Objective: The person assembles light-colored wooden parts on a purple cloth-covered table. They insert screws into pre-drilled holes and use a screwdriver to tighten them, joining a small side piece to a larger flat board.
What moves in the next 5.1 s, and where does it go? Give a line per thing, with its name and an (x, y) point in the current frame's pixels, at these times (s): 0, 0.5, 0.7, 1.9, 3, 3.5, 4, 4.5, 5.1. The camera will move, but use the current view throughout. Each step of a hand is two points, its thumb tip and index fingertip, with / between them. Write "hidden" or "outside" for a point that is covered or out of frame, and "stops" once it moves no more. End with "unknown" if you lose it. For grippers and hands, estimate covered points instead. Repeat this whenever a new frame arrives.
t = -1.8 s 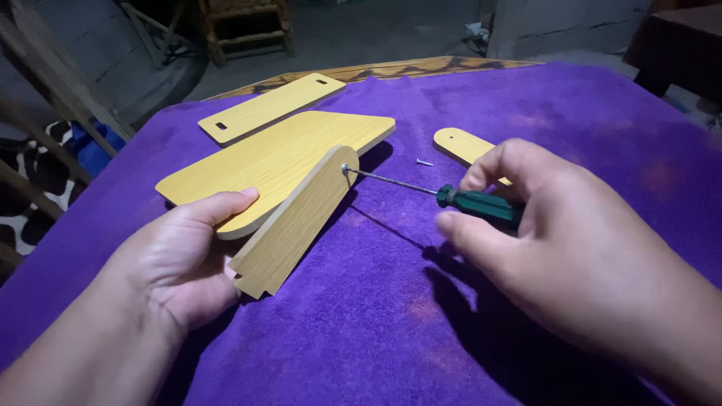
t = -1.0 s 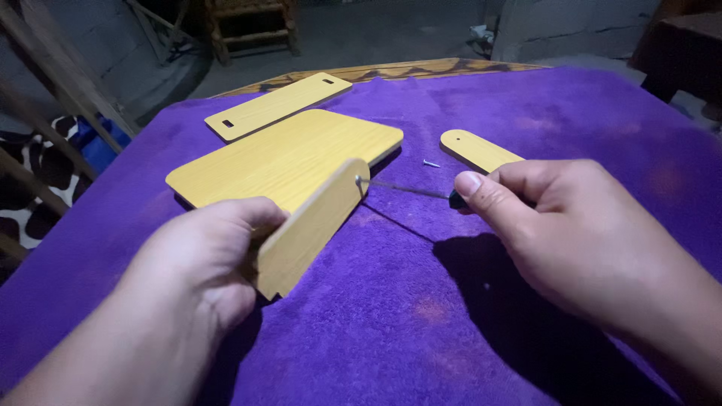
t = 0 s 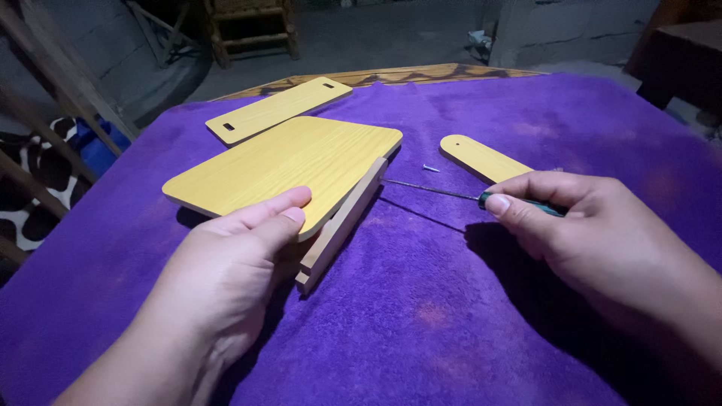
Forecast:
green-handled screwdriver: (481, 200) (474, 194) (467, 194) (459, 208) (452, 195) (450, 200) (450, 202) (450, 200) (457, 198)
wooden side piece with rounded end: (342, 226) (335, 222) (330, 217) (328, 231) (311, 225) (307, 230) (309, 229) (304, 226) (304, 226)
small silver screw: (381, 179) (370, 169) (365, 161) (364, 184) (354, 168) (350, 170) (355, 177) (350, 171) (352, 171)
left hand: (294, 211)/(312, 204) (284, 211)/(307, 201) (274, 211)/(297, 200) (312, 235)/(298, 214) (241, 210)/(255, 220) (245, 206)/(268, 218) (248, 210)/(265, 216) (244, 216)/(264, 217) (239, 214)/(263, 215)
right hand: (497, 205)/(493, 209) (497, 186)/(496, 224) (483, 197)/(479, 218) (463, 201)/(474, 234) (450, 217)/(463, 206) (456, 222)/(472, 205) (460, 212)/(478, 233) (454, 218)/(466, 207) (468, 221)/(482, 209)

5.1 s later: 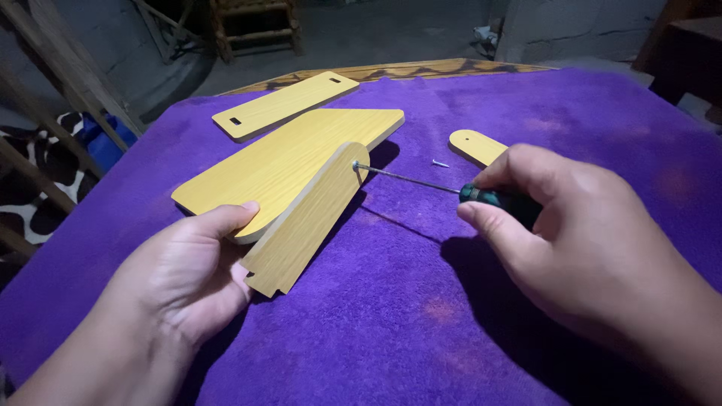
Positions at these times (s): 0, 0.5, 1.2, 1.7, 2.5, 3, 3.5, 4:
green-handled screwdriver: (461, 193) (459, 205) (463, 196) (462, 196) (462, 185) (457, 183) (461, 180) (458, 173)
left hand: (242, 207)/(267, 209) (256, 194)/(286, 195) (243, 211)/(261, 210) (244, 206)/(262, 208) (244, 209)/(272, 208) (260, 209)/(276, 213) (250, 229)/(225, 176) (248, 227)/(230, 185)
right hand: (472, 216)/(486, 205) (452, 221)/(466, 194) (464, 218)/(476, 205) (449, 210)/(469, 188) (484, 200)/(496, 196) (473, 202)/(483, 179) (478, 192)/(490, 187) (476, 185)/(489, 178)

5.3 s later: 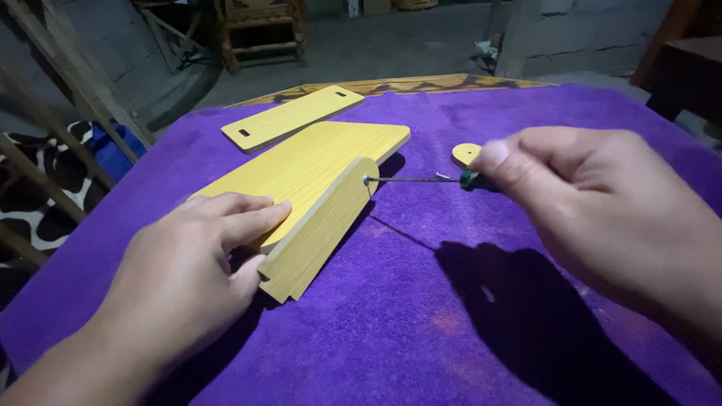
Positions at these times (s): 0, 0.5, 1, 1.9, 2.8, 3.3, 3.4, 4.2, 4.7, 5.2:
green-handled screwdriver: (464, 179) (466, 177) (462, 176) (466, 174) (461, 163) (459, 164) stops
small silver screw: (367, 180) (363, 177) (362, 175) (363, 173) (360, 166) (361, 170) (362, 169) (361, 168) stops
left hand: (259, 257)/(283, 210) (261, 255)/(277, 205) (261, 253)/(275, 204) (262, 251)/(276, 201) (257, 245)/(271, 197) (259, 245)/(272, 198) (257, 247)/(271, 199) (255, 244)/(273, 197) (251, 245)/(271, 194) (248, 244)/(267, 197)
right hand: (481, 160)/(470, 166) (493, 180)/(503, 171) (501, 193)/(507, 179) (502, 187)/(502, 174) (485, 177)/(497, 151) (484, 184)/(496, 141) (485, 192)/(498, 159) (483, 173)/(502, 163) (471, 182)/(488, 157) (480, 176)/(496, 129)

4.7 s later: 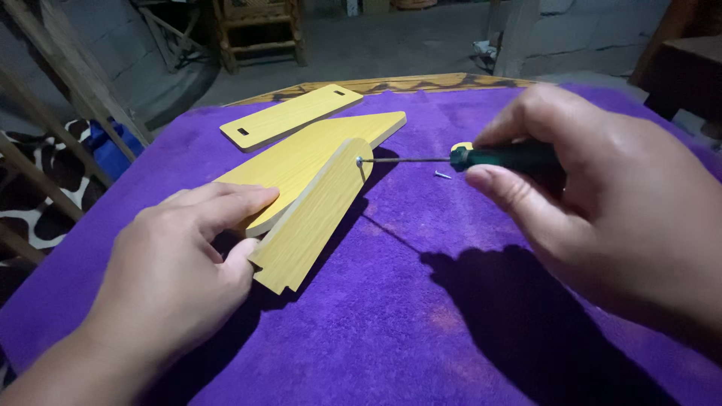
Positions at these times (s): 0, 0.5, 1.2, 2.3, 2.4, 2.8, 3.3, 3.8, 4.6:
right hand: (470, 176)/(487, 151) (479, 170)/(494, 123) (472, 165)/(491, 131) (497, 163)/(520, 186) (477, 167)/(497, 162) (484, 187)/(501, 151) (482, 181)/(493, 146) (502, 159)/(531, 179) (490, 164)/(522, 184)

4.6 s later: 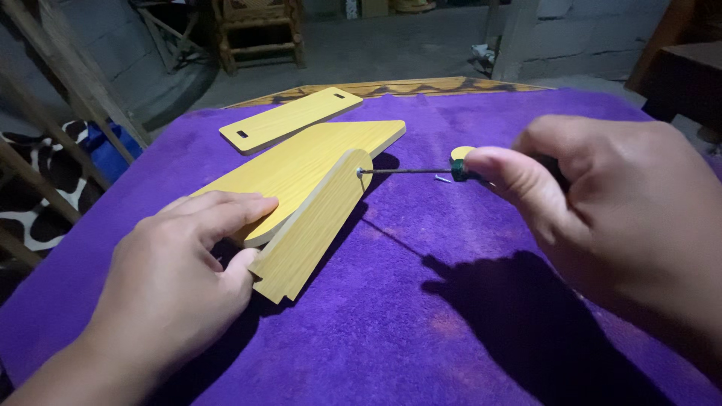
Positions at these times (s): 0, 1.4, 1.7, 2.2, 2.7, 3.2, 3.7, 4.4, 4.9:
green-handled screwdriver: (455, 170) (463, 184) (458, 180) (458, 189) (460, 186) (459, 182) (463, 195) stops
right hand: (491, 172)/(522, 191) (486, 208)/(511, 184) (474, 201)/(490, 174) (481, 189)/(519, 228) (479, 190)/(508, 217) (467, 193)/(487, 185) (465, 215)/(483, 188) (468, 209)/(493, 190) (479, 219)/(484, 187)

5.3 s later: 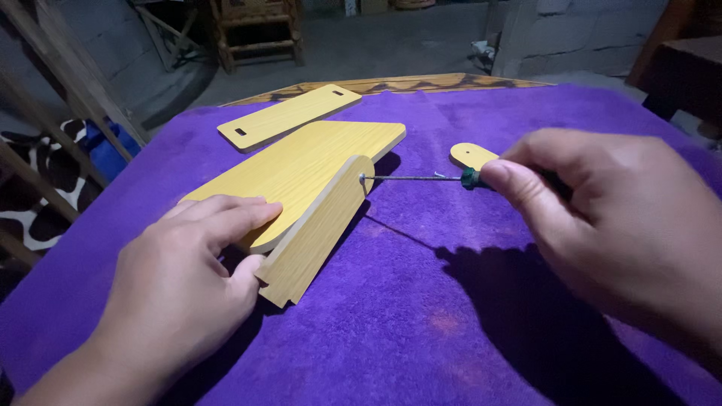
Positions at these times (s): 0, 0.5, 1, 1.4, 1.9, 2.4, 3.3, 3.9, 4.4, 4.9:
green-handled screwdriver: (465, 178) (462, 172) (494, 235) (511, 197) (450, 198) (449, 196) (490, 198) (477, 242) (507, 201) (532, 194)
large rounded wooden board: (293, 177) (292, 174) (293, 178) (301, 187) (299, 197) (300, 196) (300, 175) (322, 171) (334, 206) (341, 227)
wooden side piece with rounded end: (316, 231) (316, 230) (318, 240) (322, 246) (320, 255) (376, 249) (412, 204) (444, 164) (367, 111) (331, 106)
small silver screw: (362, 178) (362, 177) (366, 194) (371, 203) (369, 209) hidden hidden hidden hidden hidden
left hand: (261, 261)/(270, 210) (259, 261)/(270, 208) (253, 271)/(272, 223) (251, 265)/(260, 220) (258, 227)/(190, 179) (232, 183)/(225, 217) (209, 196)/(237, 193) (267, 212)/(298, 194) (311, 252)/(324, 225) (182, 135)/(129, 112)
right hand: (503, 184)/(503, 178) (487, 182)/(508, 168) (523, 235)/(522, 234) (521, 219)/(516, 223) (409, 203)/(405, 244) (403, 203)/(406, 229) (442, 200)/(440, 247) (418, 226)/(410, 266) (435, 205)/(440, 200) (472, 209)/(474, 187)

